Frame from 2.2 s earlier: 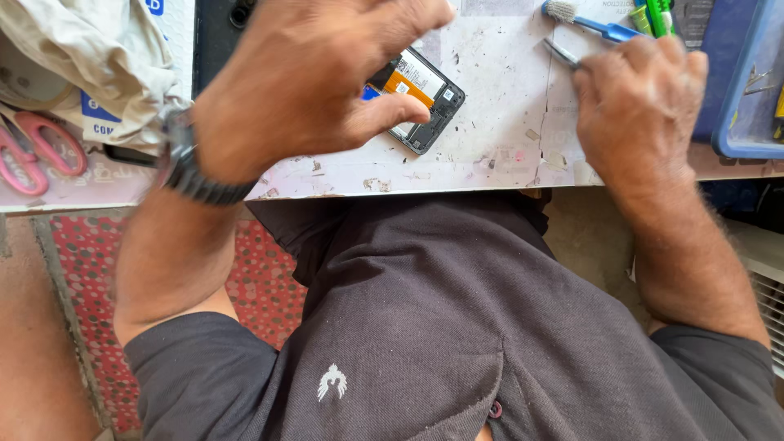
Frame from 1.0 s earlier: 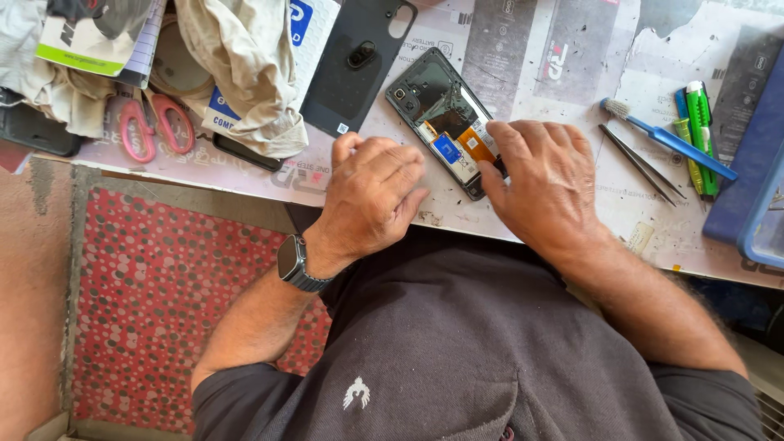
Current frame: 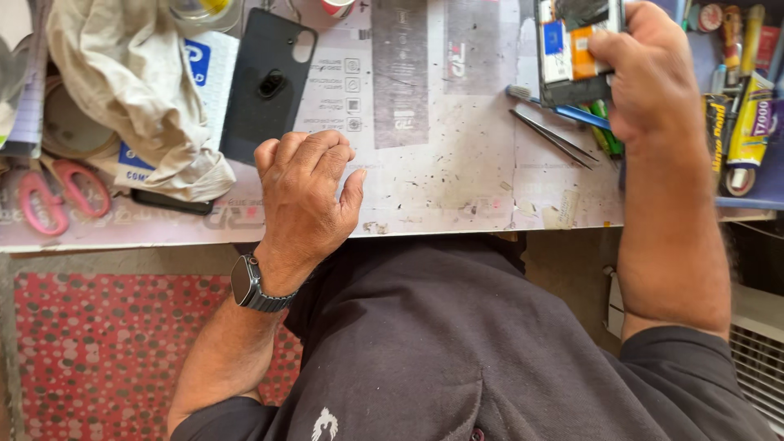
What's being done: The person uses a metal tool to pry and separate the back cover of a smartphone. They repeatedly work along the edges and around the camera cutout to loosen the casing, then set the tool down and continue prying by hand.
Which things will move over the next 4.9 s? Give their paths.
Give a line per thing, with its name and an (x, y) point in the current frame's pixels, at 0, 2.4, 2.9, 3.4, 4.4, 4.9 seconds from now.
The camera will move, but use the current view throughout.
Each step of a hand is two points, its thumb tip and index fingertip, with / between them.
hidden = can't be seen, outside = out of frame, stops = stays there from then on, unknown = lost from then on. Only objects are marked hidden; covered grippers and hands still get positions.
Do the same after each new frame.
opened smartphone body: (579, 43) (570, 68) stops
black phone back cover: (267, 88) (267, 88) (267, 88) (267, 88) (331, 111) (334, 119)
small black oval camera lens cover: (272, 83) hidden hidden hidden (316, 94) (323, 109)
right hand: (595, 37)/(591, 13) (405, 178)/(388, 85) (387, 210)/(356, 140) (355, 291)/(303, 227) (337, 282)/(303, 240) (391, 176)/(384, 144)

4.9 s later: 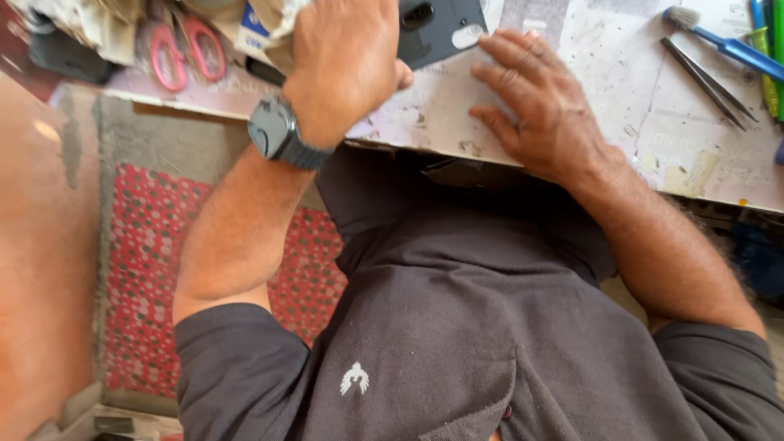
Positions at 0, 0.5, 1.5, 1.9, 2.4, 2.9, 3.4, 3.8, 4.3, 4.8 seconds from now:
black phone back cover: (426, 31) (422, 42) (432, 31) (435, 24) (475, 44) (482, 67) (492, 93) (497, 102) (537, 52) (498, 98)
metal tweezers: (708, 83) (708, 83) (708, 83) (708, 83) (708, 83) (708, 83) (704, 82) (630, 107) (571, 115) (573, 79)
small black oval camera lens cover: (416, 16) (415, 20) outside outside hidden hidden hidden hidden hidden hidden
left hand: (415, 73)/(387, 2) (412, 87)/(385, 6) (423, 91)/(384, 8) (419, 91)/(385, 0) (447, 50)/(440, 13) (458, 86)/(459, 54) (488, 99)/(499, 40) (482, 137)/(513, 63) (532, 139)/(513, 122) (505, 104)/(525, 64)
right hand: (473, 110)/(474, 71) (466, 73)/(462, 58) unknown

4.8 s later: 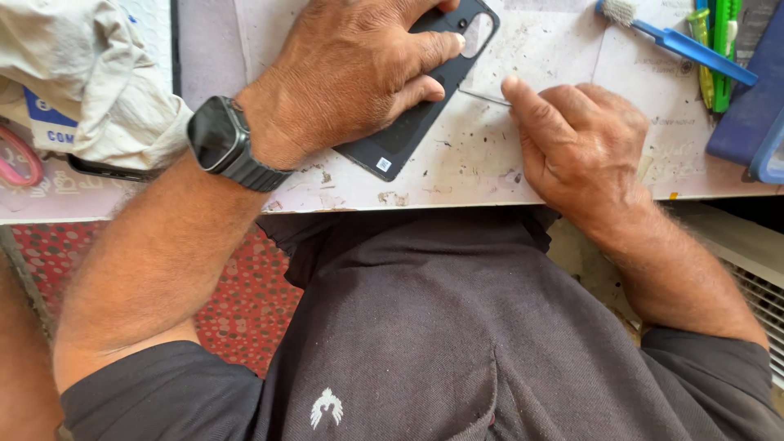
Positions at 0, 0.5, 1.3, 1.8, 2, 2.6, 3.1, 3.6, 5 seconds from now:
black phone back cover: (423, 98) (427, 90) (430, 86) (428, 85) (429, 87) (428, 84) (429, 83) (428, 79) (419, 98)
metal tweezers: (492, 99) (505, 84) (498, 86) (493, 95) (491, 100) (491, 102) (496, 89) (503, 79) (465, 132)
right hand: (518, 111)/(513, 86) (515, 105)/(518, 81) (517, 96)/(519, 81) (511, 97)/(512, 82) (514, 101)/(514, 89) (511, 103)/(513, 95) (509, 101)/(516, 101) (509, 99)/(515, 99) (489, 134)/(493, 132)

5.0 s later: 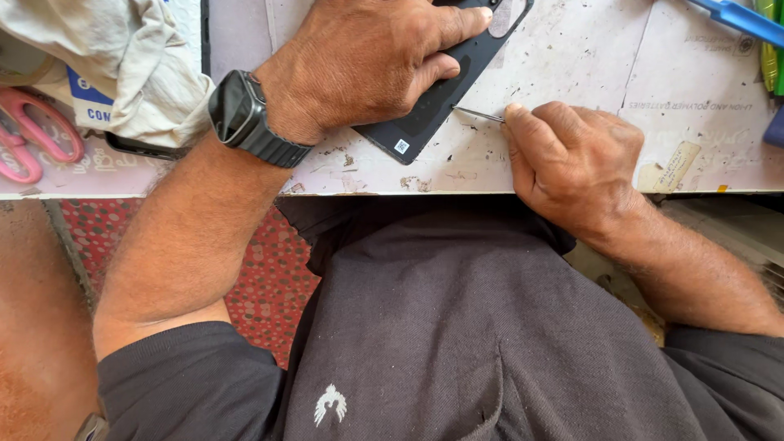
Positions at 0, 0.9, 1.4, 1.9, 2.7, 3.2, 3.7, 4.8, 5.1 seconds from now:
black phone back cover: (441, 80) (451, 68) (448, 65) (447, 65) (457, 57) (430, 94) (468, 68) (462, 72) (461, 75)
metal tweezers: (488, 116) (485, 122) (492, 112) (490, 117) (486, 126) (474, 148) (500, 123) (481, 139) (494, 120)
left hand: (460, 71)/(484, 17) (456, 81)/(486, 12) (457, 81)/(484, 12) (453, 82)/(482, 13) (445, 79)/(482, 16) (425, 126)/(444, 71) (460, 96)/(489, 35) (466, 89)/(489, 27) (467, 91)/(492, 27)
right hand: (513, 119)/(518, 117) (512, 117)/(522, 132) (515, 115)/(524, 129) (509, 117)/(517, 136) (523, 118)/(528, 130) (519, 159)/(510, 144) (535, 128)/(533, 120) (501, 140)/(509, 134) (510, 134)/(514, 129)

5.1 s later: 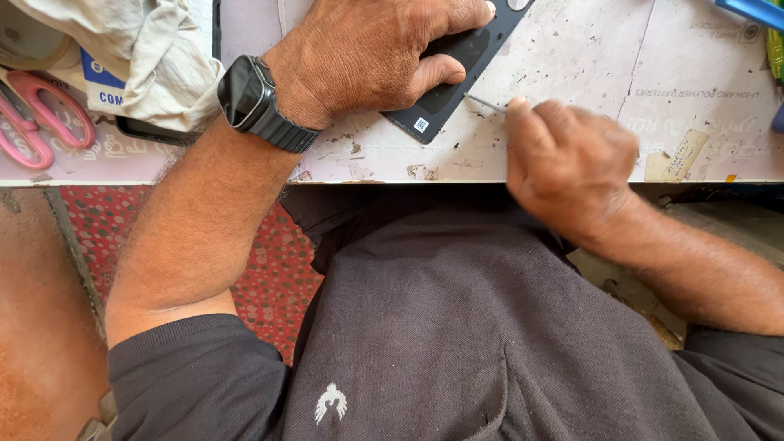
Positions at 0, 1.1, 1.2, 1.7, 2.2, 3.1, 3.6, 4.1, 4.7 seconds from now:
black phone back cover: (458, 59) (458, 53) (456, 53) (463, 53) stops
metal tweezers: (492, 107) (468, 131) (490, 113) (480, 133) (500, 114) (525, 89) (482, 141) (667, 90) (667, 90)
left hand: (465, 75)/(488, 9) (465, 74)/(489, 7) (466, 75)/(487, 9) (470, 73)/(491, 8) (471, 72)/(494, 5) (466, 73)/(492, 8) (463, 71)/(490, 9) (461, 54)/(474, 19) (465, 51)/(470, 16)
right hand: (508, 121)/(512, 115) (496, 130)/(501, 127) (502, 125)/(507, 126) (506, 131)/(506, 123) (518, 118)/(516, 117) (521, 125)/(517, 129) (515, 127)/(512, 137) (500, 131)/(537, 50) (454, 238)/(436, 183)

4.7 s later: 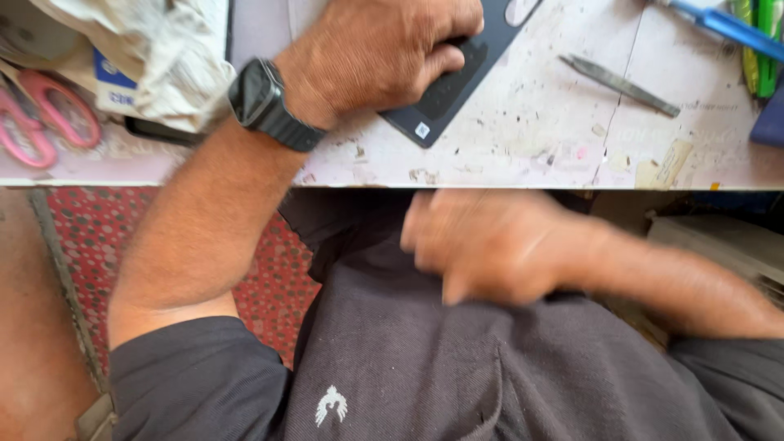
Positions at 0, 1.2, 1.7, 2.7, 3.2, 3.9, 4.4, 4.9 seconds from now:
black phone back cover: (461, 61) (454, 50) (462, 41) stops
metal tweezers: (620, 85) (507, 107) (487, 98) (496, 91) (509, 67) (492, 108) (500, 100) (514, 77)
left hand: (461, 62)/(465, 30) (464, 59)/(474, 5) (463, 74)/outside (463, 77)/outside (464, 78)/(482, 1) (466, 77)/outside (465, 79)/(485, 2) (460, 75)/outside
right hand: (450, 240)/(433, 187) (520, 122)/(531, 100) (509, 107)/(514, 96) (511, 103)/(512, 95) (515, 110)/(511, 103) (518, 105)/(518, 107) (523, 107)/(523, 116) (529, 124)/(524, 126)

